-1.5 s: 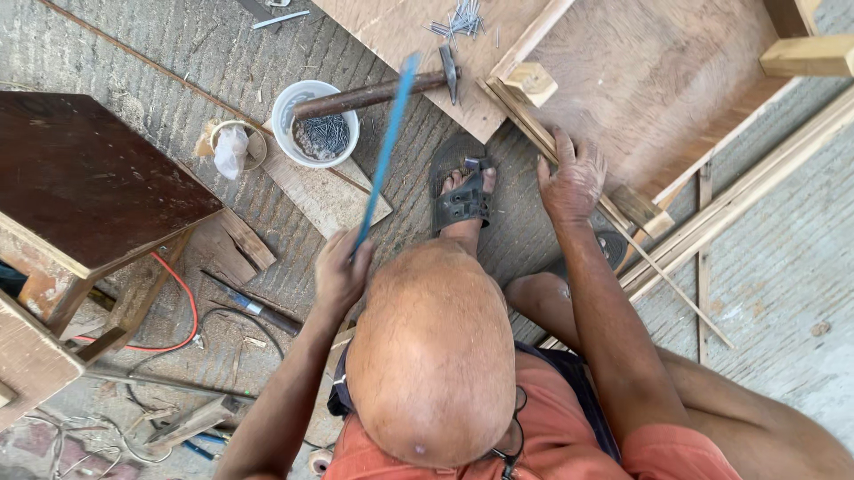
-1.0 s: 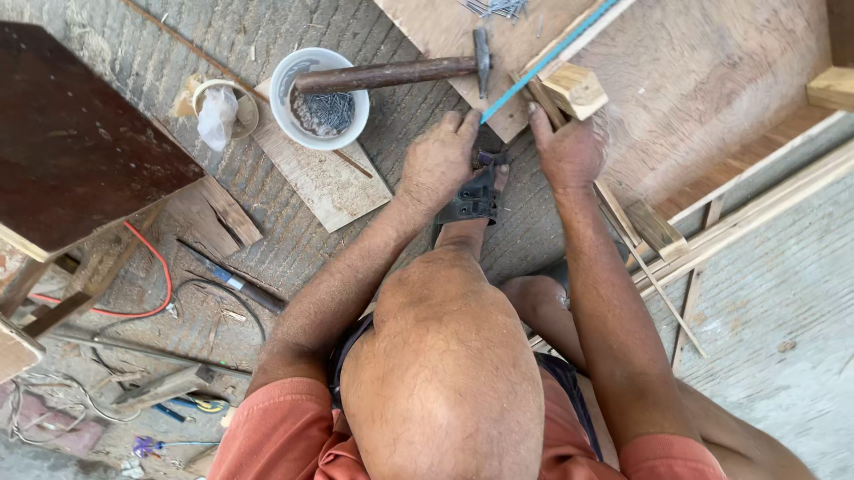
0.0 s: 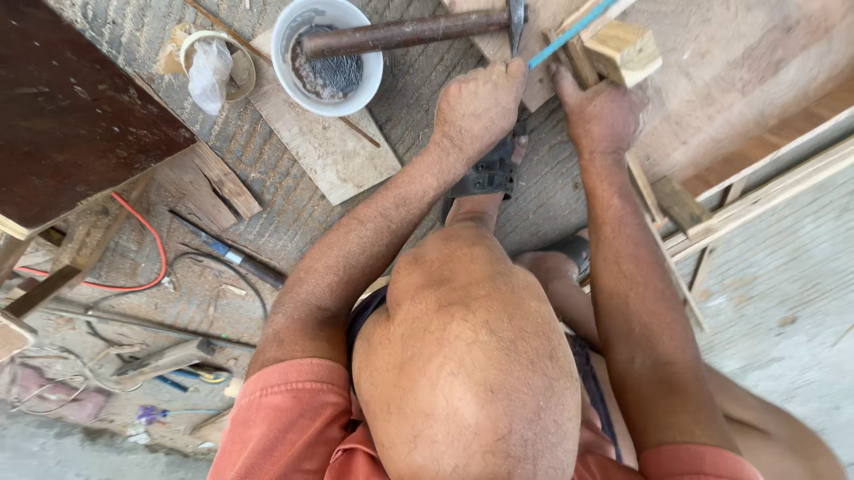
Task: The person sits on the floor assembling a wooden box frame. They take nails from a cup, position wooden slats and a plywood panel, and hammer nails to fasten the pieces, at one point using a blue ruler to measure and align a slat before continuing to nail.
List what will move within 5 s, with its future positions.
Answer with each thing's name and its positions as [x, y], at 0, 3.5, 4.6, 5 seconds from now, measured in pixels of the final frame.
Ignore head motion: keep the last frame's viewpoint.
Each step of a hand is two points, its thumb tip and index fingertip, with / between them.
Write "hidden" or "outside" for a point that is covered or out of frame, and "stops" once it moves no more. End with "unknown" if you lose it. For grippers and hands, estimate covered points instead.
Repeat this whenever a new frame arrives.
blue hacksaw blade: [576, 29] hidden outside outside
wooden box frame with legs: [721, 73] [651, 125] [750, 26] [751, 31]
long thin wooden strip: [667, 260] [705, 278] [663, 251] [667, 255]
left hand: [510, 79]/[506, 76] [497, 66]/[490, 61] [488, 84]/[484, 82] [489, 107]/[478, 91]
right hand: [553, 63]/[596, 79] [521, 48]/[583, 10] [547, 57]/[590, 70] [548, 49]/[595, 66]

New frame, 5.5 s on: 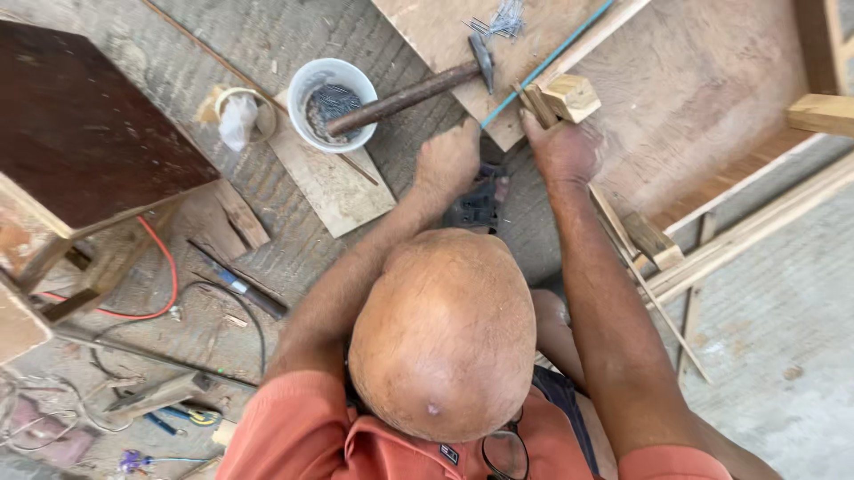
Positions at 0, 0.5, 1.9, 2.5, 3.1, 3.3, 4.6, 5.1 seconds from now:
blue hacksaw blade: [550, 60] [520, 83] [520, 43] [463, 77] [446, 79] [423, 67] [453, 38] outside
wooden box frame with legs: [687, 107] [673, 120] [700, 96] [670, 115] [688, 108] [669, 111] [622, 147] [662, 126]
long thin wooden strip: [647, 291] [644, 286] [654, 303] [692, 344] stops
hammer with wooden handle: [407, 97] [407, 97] [407, 97] [407, 97] [407, 97] [407, 97] [407, 97] [443, 76]
left hand: [474, 145]/[461, 136] [456, 158]/[451, 150] [516, 124]/[515, 108] [454, 175]/[443, 169] [444, 166]/[438, 168] [433, 162]/[426, 164] [442, 150]/[440, 155] [419, 80]/[398, 68]
right hand: [519, 109]/[557, 116] [511, 111]/[551, 114] [548, 159]/[584, 139] [685, 211]/[699, 208] [624, 60]/[598, 28] [586, 41]/[560, 18] [788, 217]/[781, 224] [673, 193]/[677, 183]

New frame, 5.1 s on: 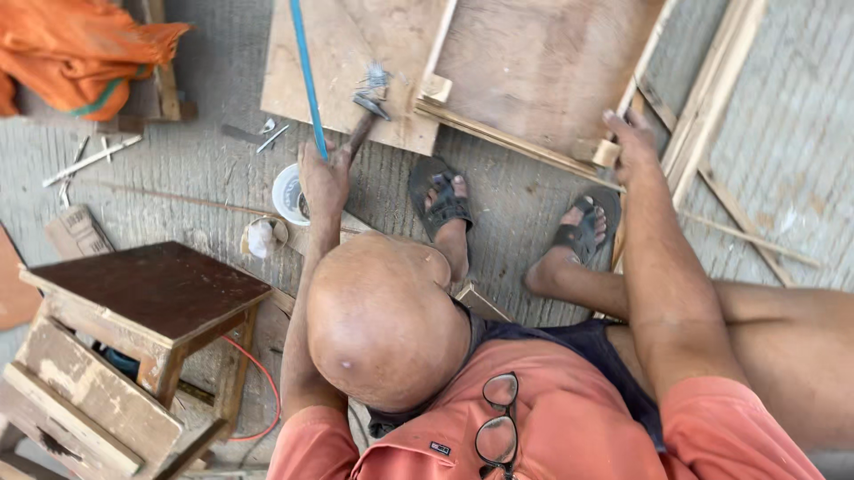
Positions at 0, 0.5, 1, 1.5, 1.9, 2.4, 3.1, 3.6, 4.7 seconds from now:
blue hacksaw blade: [307, 73] [322, 91] [266, 164] [297, 193] [304, 192] [299, 210] [291, 235] [116, 182] [438, 142]
wooden box frame with legs: [544, 67] [550, 41] [403, 45] [347, 65] [400, 130] stops
long thin wooden strip: [721, 228] [721, 228] [721, 228] [721, 228] [721, 228] [628, 147] [607, 147] [590, 144] [623, 154]
hammer with wooden handle: [359, 133] [359, 144] [330, 192] [352, 219] [359, 223] hidden hidden hidden hidden
left hand: [348, 145]/[330, 146] [362, 168]/[339, 165] [345, 217]/[325, 224] [365, 243]/[347, 249] [365, 265]/[351, 268] [370, 308]/[363, 309] [337, 318]/[338, 317] [186, 262]/[201, 251] [422, 200]/[415, 199]
right hand: [602, 105]/[606, 97] [607, 109]/[607, 109] [509, 93]/[509, 91] [446, 83]/[464, 52] [472, 102]/[478, 72] [484, 153]/[462, 118] [477, 148]/[453, 119] [483, 147]/[463, 119] [451, 157]/[447, 139]

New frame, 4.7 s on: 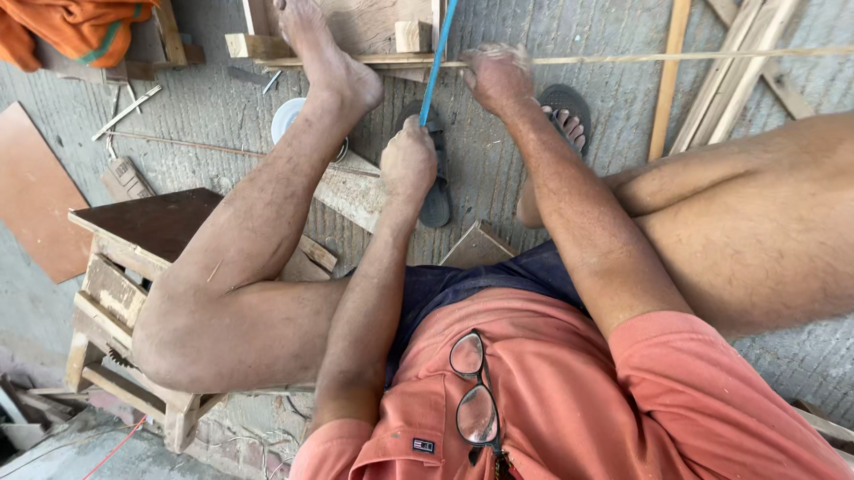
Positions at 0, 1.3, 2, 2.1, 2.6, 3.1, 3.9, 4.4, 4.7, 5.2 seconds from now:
blue hacksaw blade: [438, 60] [450, 83] [449, 59] [449, 61] [445, 51] [447, 53] [442, 80] [445, 63] [441, 90] [439, 96]
long thin wooden strip: [654, 56] [624, 51] [614, 53] [610, 56] [620, 51] [644, 40] [667, 39] [658, 43] [665, 40] [670, 50]
left hand: [424, 129]/[417, 129] [444, 141]/[442, 139] [451, 88]/[447, 90] [448, 96]/[445, 96] [444, 85]/[441, 85] [446, 93]/[442, 89] [432, 151]/[425, 138] [433, 134]/[429, 136] [432, 164]/[417, 147] [430, 170]/[425, 164]
right hand: [459, 79]/[454, 59] [467, 71]/[456, 37] [464, 62]/[452, 29] [464, 61]/[452, 35] [463, 70]/[450, 23] [457, 64]/[448, 20] [453, 68]/[440, 25] [459, 72]/[437, 36] [466, 68]/[441, 30] [465, 77]/[470, 70]

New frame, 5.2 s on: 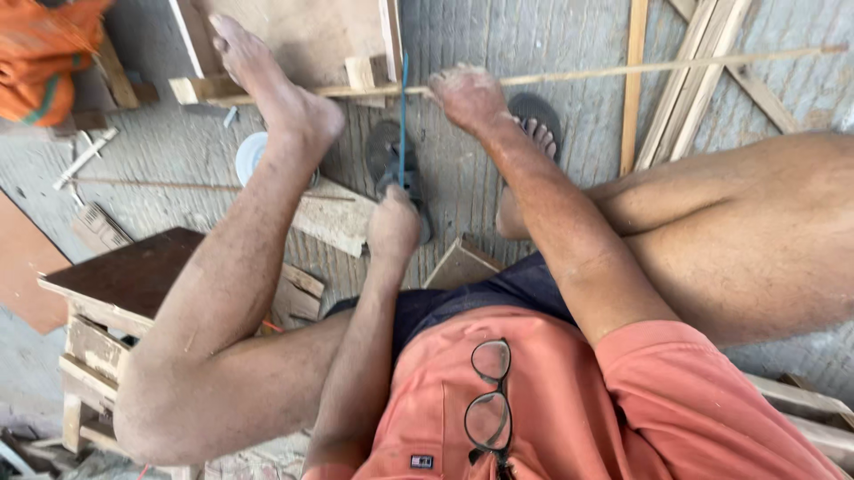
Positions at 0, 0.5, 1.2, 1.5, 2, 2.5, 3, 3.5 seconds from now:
blue hacksaw blade: [403, 117] [405, 121] [406, 54] [418, 113] [468, 160] stops
wooden box frame with legs: [307, 40] [307, 40] [307, 40] [307, 40] [307, 40] [282, 82] outside outside
long thin wooden strip: [627, 69] [622, 61] [619, 61] [639, 72] [588, 95] [565, 86] [611, 85] hidden
left hand: [404, 191]/[398, 184] [407, 191]/[401, 193] [412, 119]/[407, 120] [419, 191]/[414, 194] [396, 117]/[387, 102] [370, 47]/[342, 8] [402, 11]/outside [399, 23]/outside
right hand: [428, 92]/[433, 83] [425, 90]/[435, 80] [421, 89]/[433, 82] [466, 45]/[484, 40] [459, 65]/[466, 57] [453, 56]/[461, 45] [451, 16]/[455, 13] outside

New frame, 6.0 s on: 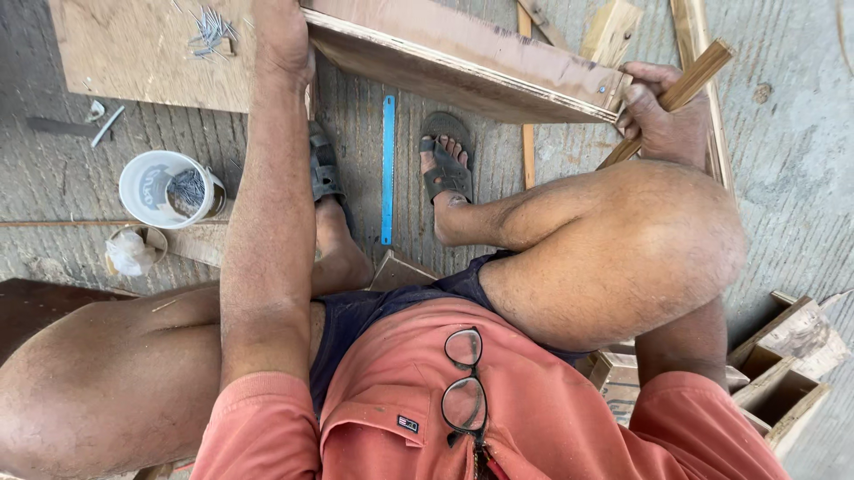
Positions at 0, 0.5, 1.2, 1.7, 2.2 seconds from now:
wooden box frame with legs: [467, 64] [464, 60] [456, 52] [460, 47] [447, 54]
long thin wooden strip: [674, 96] [693, 62] outside [568, 28] [582, 20]
right hand: [638, 85]/[637, 73] outside [552, 44]/outside [584, 62]/[597, 11] [615, 68]/[639, 14]

